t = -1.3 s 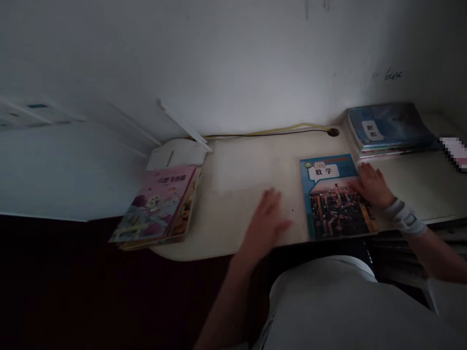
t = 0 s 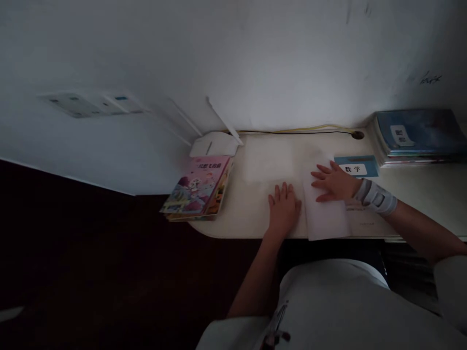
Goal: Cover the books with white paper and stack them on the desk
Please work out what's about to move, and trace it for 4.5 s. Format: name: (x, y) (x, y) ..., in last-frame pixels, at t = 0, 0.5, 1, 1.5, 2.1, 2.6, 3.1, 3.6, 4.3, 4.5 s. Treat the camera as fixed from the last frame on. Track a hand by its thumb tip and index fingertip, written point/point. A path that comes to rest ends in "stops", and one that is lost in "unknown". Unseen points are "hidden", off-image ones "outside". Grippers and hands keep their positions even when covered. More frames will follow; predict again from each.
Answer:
left hand: (297, 201)/(292, 186) (305, 205)/(292, 187) (300, 203)/(292, 189) (288, 198)/(289, 192) (309, 213)/(307, 199) (309, 212)/(308, 201) (300, 210)/(300, 194) (288, 205)/(289, 191) (292, 203)/(288, 194) (287, 202)/(291, 198)
right hand: (316, 200)/(310, 186) (308, 196)/(304, 186) (306, 201)/(302, 182) (312, 202)/(306, 184) (302, 195)/(298, 178) (330, 244)/(316, 220) (313, 219)/(306, 213) (314, 223)/(307, 218) (320, 225)/(313, 219) (312, 227)/(304, 222)

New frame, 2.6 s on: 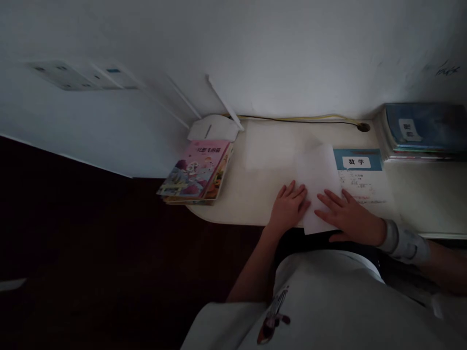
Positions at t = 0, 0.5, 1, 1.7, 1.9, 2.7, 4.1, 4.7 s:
left hand: (308, 202)/(308, 192) (300, 200)/(300, 184) (288, 195)/(289, 181) (291, 193)/(288, 184) (287, 191)/(291, 188) (296, 194)/(291, 182) (316, 208)/(313, 189) (326, 221)/(335, 207)
right hand: (328, 235)/(316, 211) (313, 210)/(305, 203) (313, 214)/(306, 208) (320, 216)/(313, 210) (311, 217)/(303, 212) (306, 153)/(307, 141) (308, 146)/(305, 145) (309, 149)/(313, 152)

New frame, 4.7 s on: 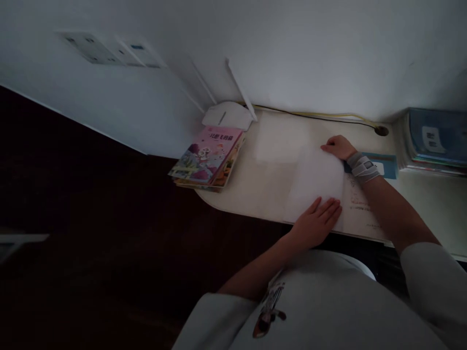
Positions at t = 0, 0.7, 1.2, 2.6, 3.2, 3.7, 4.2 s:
blue math textbook: (343, 194) (338, 195) (340, 196) (342, 192) (357, 189) (368, 197) (364, 198)
clear plastic book cover: (317, 187) (311, 193) (312, 193) (315, 185) (342, 177) (368, 197) (364, 198)
left hand: (331, 225)/(341, 211) (323, 227)/(330, 213) (321, 238)/(324, 209) unknown
right hand: (321, 148)/(325, 152) (313, 151)/(314, 154) (323, 150)/(326, 138) (320, 162)/(324, 147) (348, 150)/(340, 142) outside (358, 227)/(365, 199)

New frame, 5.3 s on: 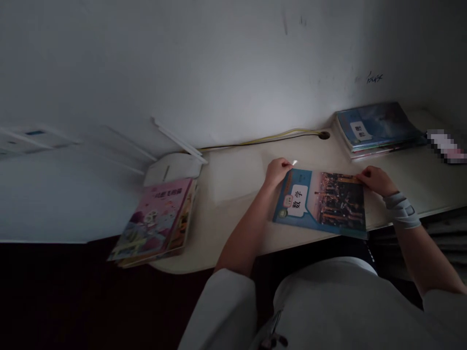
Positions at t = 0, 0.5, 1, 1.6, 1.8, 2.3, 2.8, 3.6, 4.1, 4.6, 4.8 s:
left hand: (293, 164)/(291, 168) (274, 173)/(275, 175) (302, 190)/(299, 174) (329, 218)/(322, 195) (336, 225)/(331, 200) (331, 221)/(326, 195) (311, 200)/(307, 182) (270, 179)/(270, 179) (269, 183)/(269, 176) (268, 182)/(266, 192) (278, 175)/(272, 188)
right hand: (356, 176)/(361, 179) (342, 162)/(342, 161) (338, 162)/(340, 159) (338, 163)/(339, 160) (338, 163)/(340, 161) (337, 165)/(335, 159) (318, 202)/(315, 178) (343, 161)/(347, 148) (356, 162)/(354, 158) (356, 154)/(361, 166) (337, 161)/(351, 169)

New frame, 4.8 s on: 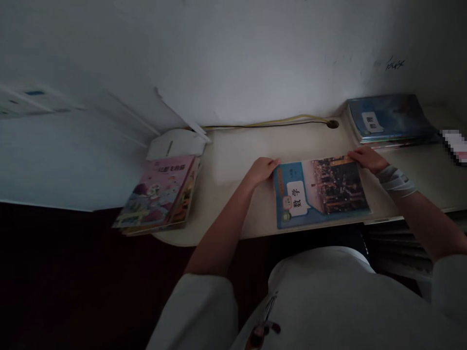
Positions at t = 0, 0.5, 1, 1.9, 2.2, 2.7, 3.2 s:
blue math textbook: (321, 192) (321, 192) (321, 195) (321, 191) (322, 192) (321, 192) (334, 196)
clear plastic book cover: (321, 192) (321, 192) (321, 195) (321, 191) (322, 192) (321, 192) (334, 196)
left hand: (282, 160)/(276, 172) (311, 163)/(306, 169) (306, 160)/(303, 164) (291, 173)/(285, 162) (291, 166)/(284, 167) (285, 157)/(285, 169) (286, 166)/(296, 180)
right hand: (344, 152)/(357, 162) (343, 155)/(345, 161) (326, 158)/(330, 158) (331, 173)/(329, 157) (332, 172)/(331, 157) (332, 165)/(331, 162) (342, 158)/(353, 168)

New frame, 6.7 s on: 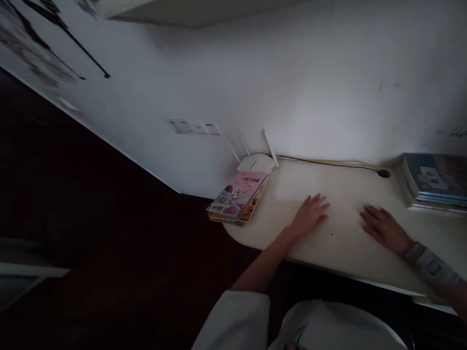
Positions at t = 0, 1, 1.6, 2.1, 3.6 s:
clear plastic book cover: (296, 183) (321, 187) (324, 213) (334, 224) (327, 227)
left hand: (325, 216)/(328, 206) (305, 194)/(304, 187) (311, 216)/(306, 198) (346, 237)/(336, 213) unknown
right hand: (364, 227)/(359, 216) (358, 220)/(354, 203) (342, 233)/(347, 208) (350, 251)/(351, 225) (363, 249)/(360, 230)

